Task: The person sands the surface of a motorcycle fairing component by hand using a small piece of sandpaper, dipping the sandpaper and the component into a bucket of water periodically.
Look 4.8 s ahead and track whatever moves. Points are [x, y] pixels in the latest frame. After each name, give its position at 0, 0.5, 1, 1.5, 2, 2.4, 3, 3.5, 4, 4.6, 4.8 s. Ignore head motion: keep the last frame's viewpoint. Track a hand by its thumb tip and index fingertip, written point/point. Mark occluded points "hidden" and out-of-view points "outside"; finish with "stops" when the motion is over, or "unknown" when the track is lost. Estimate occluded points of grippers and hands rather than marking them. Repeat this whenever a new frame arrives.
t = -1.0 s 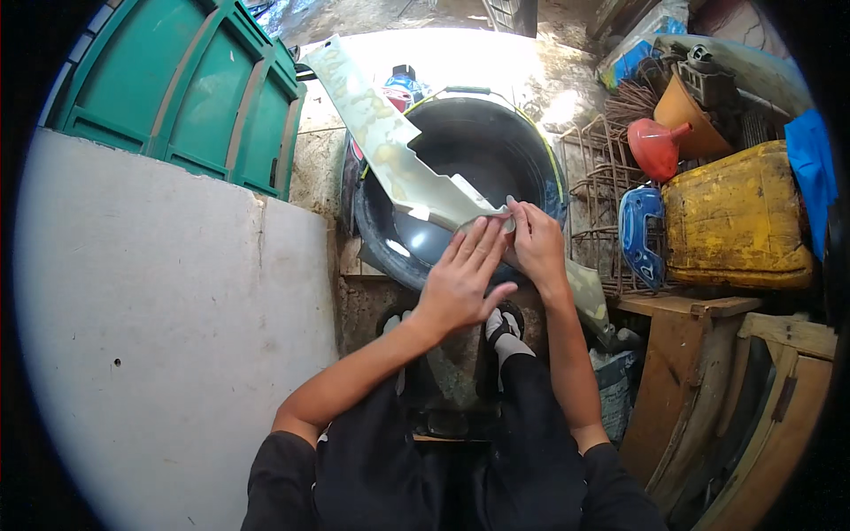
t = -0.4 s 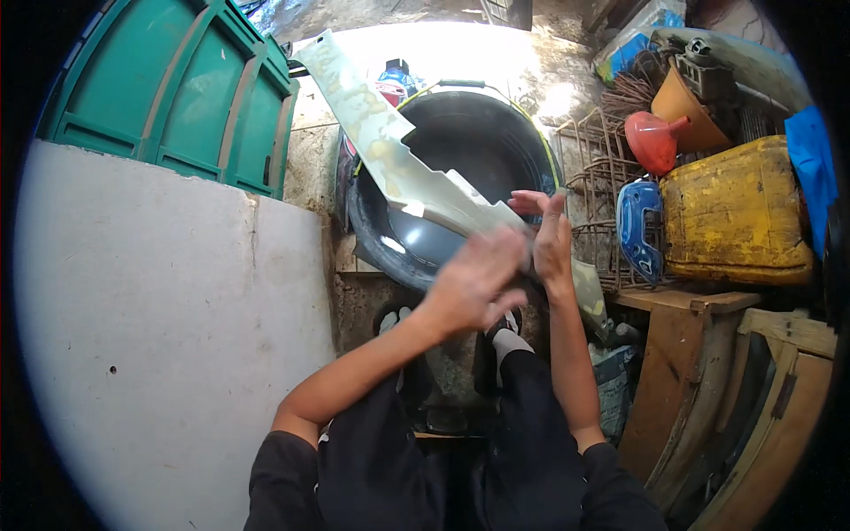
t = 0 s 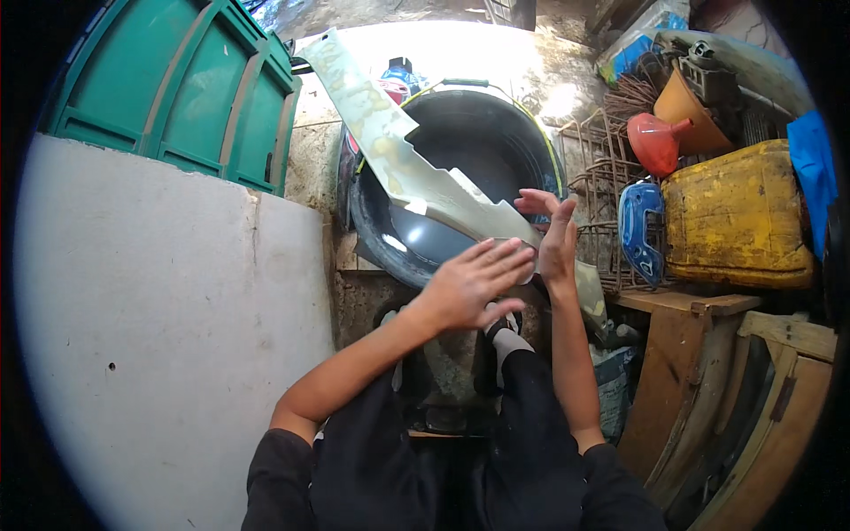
small gray piece of sandpaper: [526, 263] [503, 248] [488, 217] [390, 165] [400, 168] [503, 235] [470, 190] [441, 149] [393, 125] [381, 115] [407, 152]
left hand: [512, 290]/[520, 246] [484, 258]/[497, 228] [486, 263]/[488, 212] [450, 211]/[412, 168] [469, 230]/[442, 178] [491, 266]/[487, 211] [466, 230]/[461, 191] [465, 181]/[426, 140] [447, 145]/[390, 124] [449, 139]/[385, 119] [475, 178]/[407, 148]
right hand: [573, 197]/[523, 193] [572, 199]/[525, 193] [574, 198]/[526, 192] [573, 198]/[526, 194] [571, 197]/[527, 194] [572, 198]/[529, 195] [572, 196]/[528, 195] [561, 195]/[529, 197] [515, 205]/[518, 199] stops

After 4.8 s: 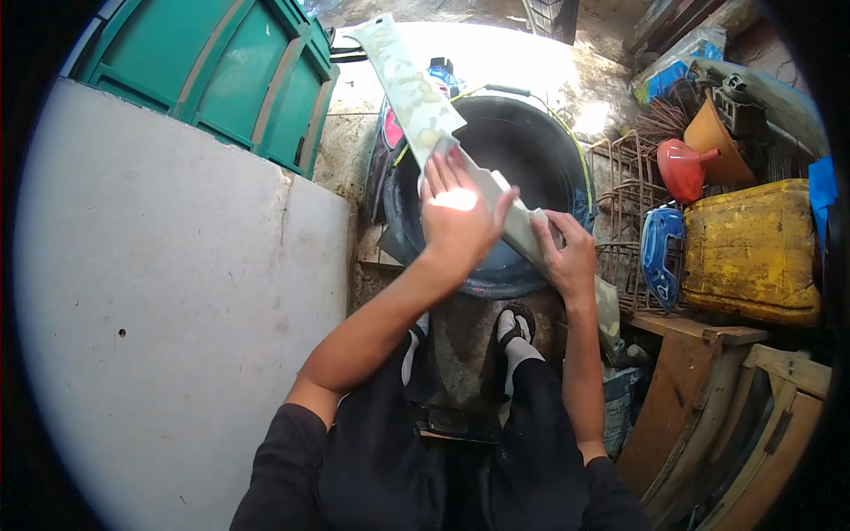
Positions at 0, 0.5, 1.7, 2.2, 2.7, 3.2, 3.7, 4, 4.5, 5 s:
small gray piece of sandpaper: [445, 151] [411, 125] [522, 204] [551, 231] [471, 160] [492, 163] [519, 191] [555, 242] [520, 188] [560, 260]
left hand: [509, 185]/[445, 147] [469, 162]/[416, 134] [523, 256]/[511, 207] [539, 275]/[535, 219] [512, 231]/[495, 180] [517, 221]/[505, 174] [528, 249]/[520, 196] [543, 282]/[548, 231] [545, 261]/[542, 214] [548, 303]/[559, 258]
right hand: [539, 218]/[545, 211] [546, 216]/[543, 212] [570, 209]/[554, 211] [593, 211]/[555, 211] [599, 214]/[557, 210] [601, 215]/[558, 209] [597, 213]/[558, 209] [596, 214]/[557, 209] [611, 225]/[577, 201] [622, 234]/[585, 200]

